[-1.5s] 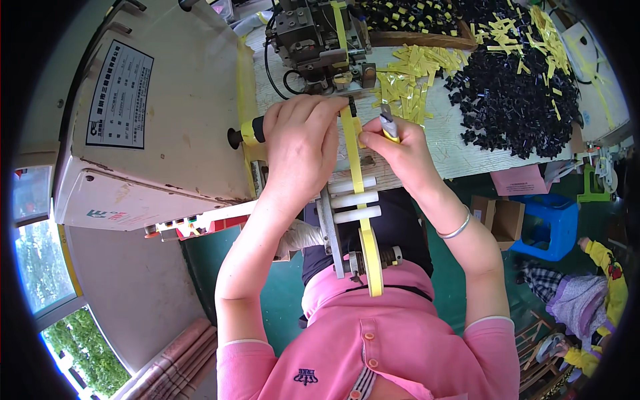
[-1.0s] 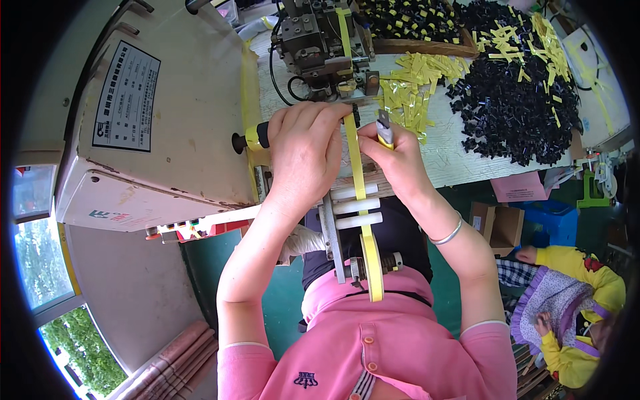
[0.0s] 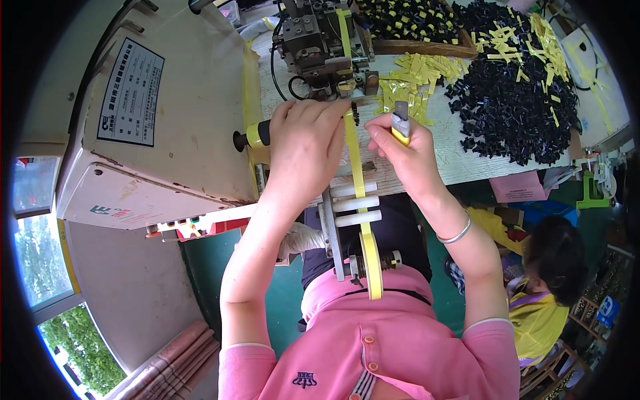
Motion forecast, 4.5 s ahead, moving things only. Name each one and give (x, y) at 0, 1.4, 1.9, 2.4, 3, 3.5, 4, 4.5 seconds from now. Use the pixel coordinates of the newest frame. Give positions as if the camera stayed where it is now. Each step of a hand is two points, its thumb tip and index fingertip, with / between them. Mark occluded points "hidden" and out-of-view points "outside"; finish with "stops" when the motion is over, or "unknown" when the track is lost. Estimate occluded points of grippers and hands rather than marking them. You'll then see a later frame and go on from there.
yellow utility knife: (401, 127) (380, 132) (377, 115) (382, 130) (402, 134) (401, 112) (398, 113) (393, 121)
left hand: (340, 119)/(343, 106) (345, 142)/(350, 139) (339, 121)/(345, 104) (346, 110)/(341, 105) (348, 113)/(342, 106) (348, 116)/(344, 109) (349, 117)/(343, 108) (356, 128)/(354, 115)
right hand: (370, 129)/(366, 130) (356, 136)/(354, 131) (354, 122)/(349, 116) (356, 133)/(354, 133) (370, 135)/(366, 133) (373, 115)/(372, 116) (373, 118)/(375, 120) (368, 123)/(370, 122)

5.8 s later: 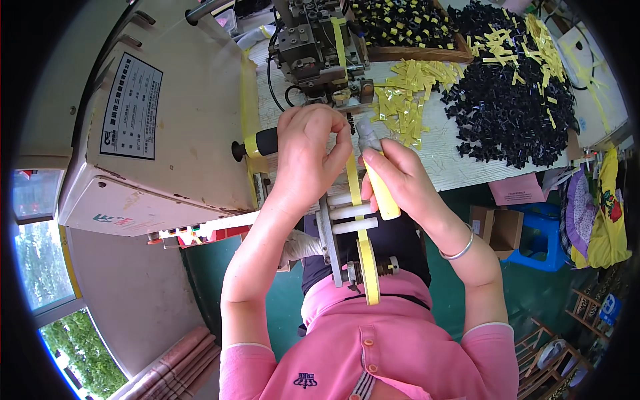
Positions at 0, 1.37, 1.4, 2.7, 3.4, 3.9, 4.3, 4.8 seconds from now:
yellow utility knife: (378, 178) (386, 167) (389, 165) hidden (421, 143) (375, 142) (421, 70) (436, 84)
left hand: (342, 134)/(338, 128) (321, 121)/(310, 133) (311, 118)/(300, 136) (344, 147)/(341, 114) (339, 125)/(337, 115) (332, 136)/(328, 119) (320, 140)/(316, 125) (319, 139)/(317, 124)
right hand: (366, 152)/(363, 165) (374, 142)/(368, 157) (381, 141)/(374, 155) (385, 147)/(378, 131) (395, 141)/(409, 149) (354, 141)/(349, 117) (405, 73)/(408, 60) (433, 92)/(435, 79)

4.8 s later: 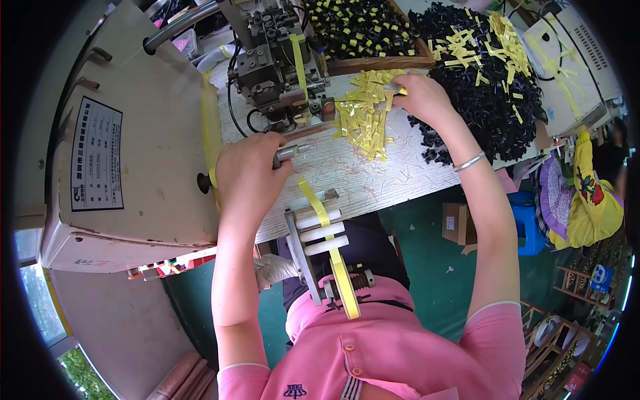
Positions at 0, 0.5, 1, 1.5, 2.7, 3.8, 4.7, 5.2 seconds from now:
yellow utility knife: (398, 90) (427, 70) (355, 139) (354, 125) (348, 74) (360, 126) (361, 150) (340, 124)
small black plastic bobbin: hidden hidden (325, 144) (323, 137) (312, 142) stops
left hand: (284, 160)/(280, 145) (287, 157)/(280, 144) (314, 163)/(314, 140) (305, 154)/(300, 133) (308, 152)/(303, 141) (307, 149)/(300, 139) (306, 150)/(296, 142) (306, 143)/(301, 140)
right hand: (396, 99)/(397, 85) (405, 76)/(411, 80) (316, 160)/(330, 136) (323, 141)/(330, 133) (325, 81)/(331, 78) (332, 119)/(327, 119) (326, 154)/(323, 158) (316, 124)/(315, 123)

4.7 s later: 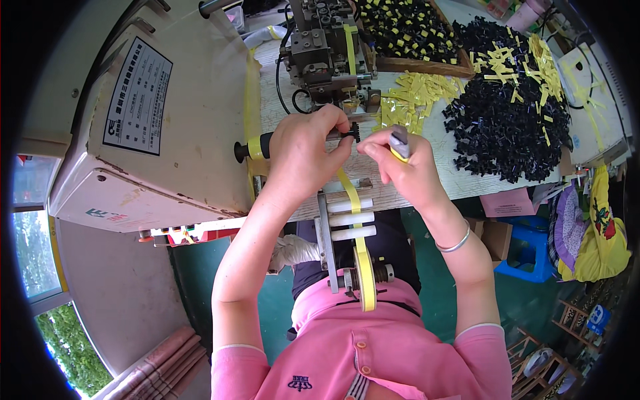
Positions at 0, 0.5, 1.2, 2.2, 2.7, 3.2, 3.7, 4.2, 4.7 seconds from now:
yellow utility knife: (399, 147) (382, 119) (385, 124) (393, 129) (385, 161) (387, 161) (389, 157) (386, 158) (427, 146)
left hand: (346, 139)/(338, 129) (348, 132)/(343, 128) (348, 136)/(343, 132) (350, 130)/(343, 126) (348, 131)/(343, 126) (348, 132)/(343, 127) (348, 135)/(338, 130) (345, 140)/(346, 130) (331, 167)/(325, 165)
right hand: (365, 145)/(361, 149) (359, 115)/(358, 114) (367, 127)/(373, 127) (380, 125)/(383, 113) (371, 143)/(367, 159) (371, 140)/(368, 158) (365, 134)/(367, 156) (366, 133)/(363, 153) (399, 142)/(400, 145)

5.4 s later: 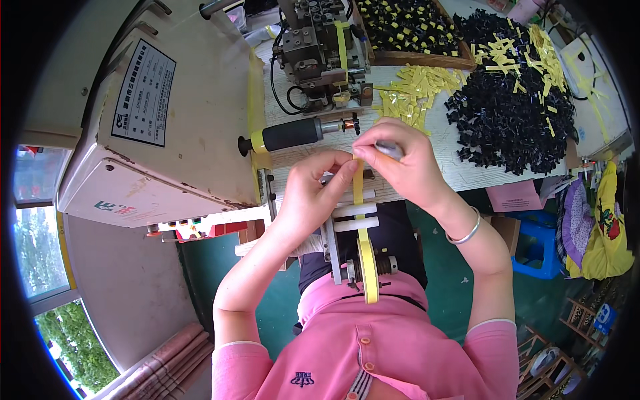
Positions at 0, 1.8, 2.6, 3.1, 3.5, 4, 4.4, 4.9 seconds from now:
yellow utility knife: (390, 149) (372, 101) (366, 116) (371, 128) (378, 127) (395, 114) (393, 116) (394, 124)
left hand: (355, 169)/(352, 164) (343, 147)/(344, 142) (343, 143)/(339, 138) (341, 136)/(340, 128) (341, 134)/(339, 126) (344, 129)/(341, 124) (343, 128)/(341, 126) (343, 135)/(342, 126)
right hand: (358, 157)/(358, 143) (347, 114)/(350, 116) (352, 121)/(351, 111) (346, 128)/(349, 123) (351, 125)/(355, 125) (369, 118)/(375, 122) (368, 120)/(374, 125) (370, 126)/(377, 130)

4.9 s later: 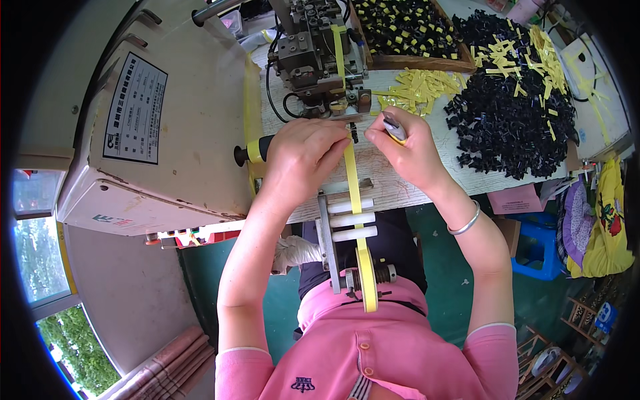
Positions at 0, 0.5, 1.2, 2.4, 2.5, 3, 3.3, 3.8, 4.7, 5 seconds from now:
yellow utility knife: (395, 130) (394, 127) (388, 168) (370, 177) (371, 177) (366, 178) (358, 178) (362, 180) (362, 181) (358, 173)
left hand: (343, 143)/(341, 134) (345, 144)/(345, 135) (342, 135)/(341, 135) (337, 125)/(334, 120) (341, 130)/(339, 124) stops
right hand: (370, 133)/(377, 137) (369, 131)/(374, 135) (375, 156)/(374, 165) (355, 154)/(357, 172) (356, 154)/(357, 173) (353, 155)/(355, 170) (349, 150)/(346, 166) (351, 154)/(349, 169) (349, 156)/(350, 173) (348, 142)/(344, 159)

